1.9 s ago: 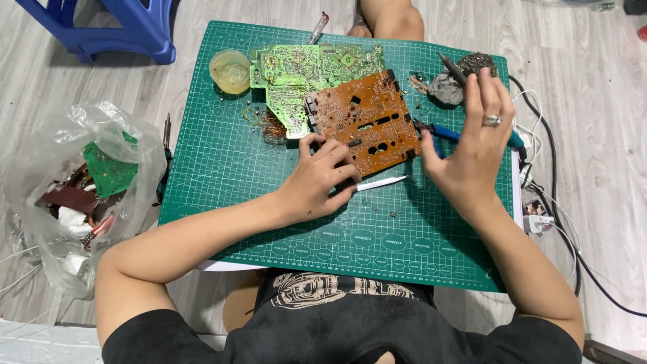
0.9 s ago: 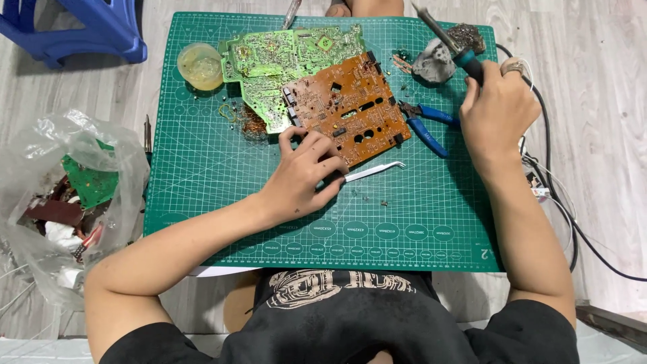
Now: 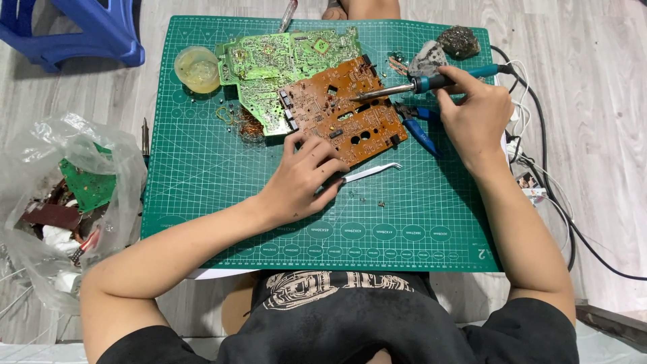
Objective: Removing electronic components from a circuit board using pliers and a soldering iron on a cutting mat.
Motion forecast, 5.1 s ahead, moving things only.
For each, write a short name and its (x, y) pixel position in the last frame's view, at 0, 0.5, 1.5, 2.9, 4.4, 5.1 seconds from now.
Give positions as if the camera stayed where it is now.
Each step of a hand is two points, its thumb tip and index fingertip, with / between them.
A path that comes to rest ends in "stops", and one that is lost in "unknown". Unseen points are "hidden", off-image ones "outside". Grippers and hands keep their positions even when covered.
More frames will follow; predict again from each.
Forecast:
teal-handled soldering iron: (427, 83) (428, 83) (441, 71) (445, 96) (447, 81) (447, 81)
blue-handled cutting pliers: (417, 121) (417, 121) (417, 121) (417, 121) (417, 121) (423, 107)
left hand: (340, 178)/(343, 169) (340, 178)/(343, 167) (341, 175)/(344, 166) (321, 159)/(329, 144) (326, 154)/(330, 149) (309, 138)/(311, 136)
right hand: (445, 88)/(443, 68) (448, 88)/(444, 68) (452, 86)/(453, 82) (463, 108)/(468, 91) (432, 109)/(453, 110) (427, 125)/(433, 93)

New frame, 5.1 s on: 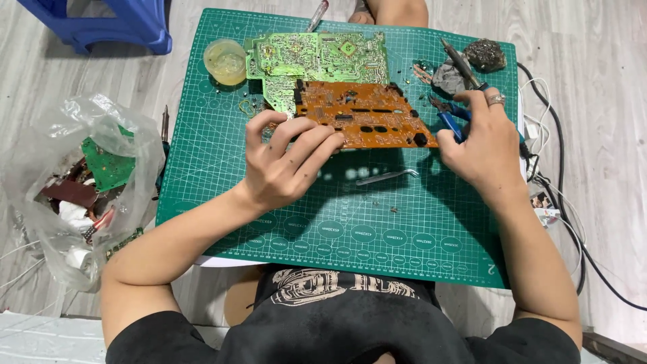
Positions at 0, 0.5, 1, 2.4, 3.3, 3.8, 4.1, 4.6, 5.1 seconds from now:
brown and dark green circuit board: (362, 115) (365, 107) (371, 100) (357, 116) stops
blue-handled cutting pliers: (452, 115) (462, 106) (468, 103) (384, 149) (394, 148) (398, 148) (397, 151) (405, 154) (403, 158)
left hand: (337, 137)/(339, 135) (306, 113)/(309, 107) (304, 104)/(309, 96) (316, 101)/(321, 93) (317, 109)/(320, 89) (322, 120)/(314, 76) (320, 122)/(313, 75) (307, 124)/(310, 74) (306, 125)/(313, 76)
right hand: (452, 134)/(460, 102) (464, 127)/(464, 88) (469, 124)/(463, 85) (381, 151)/(381, 122) (393, 148)/(391, 121) (397, 150)/(388, 125) (392, 155)/(386, 129) (403, 158)/(395, 135) (401, 159)/(390, 139)

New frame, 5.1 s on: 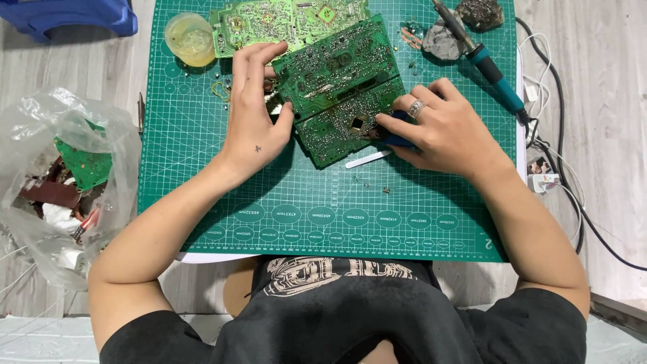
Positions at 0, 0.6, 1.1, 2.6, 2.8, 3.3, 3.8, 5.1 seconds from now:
blue-handled cutting pliers: (395, 133) (396, 134) (412, 119) (419, 122) (419, 122) (418, 123) (417, 119) (426, 110)
right hand: (393, 135)/(379, 113) (394, 135)/(381, 117) (405, 119)/(398, 95) (416, 123)/(424, 97) (413, 125)/(427, 105) (413, 125)/(419, 98) (411, 126)/(420, 101) (414, 118)/(420, 84)

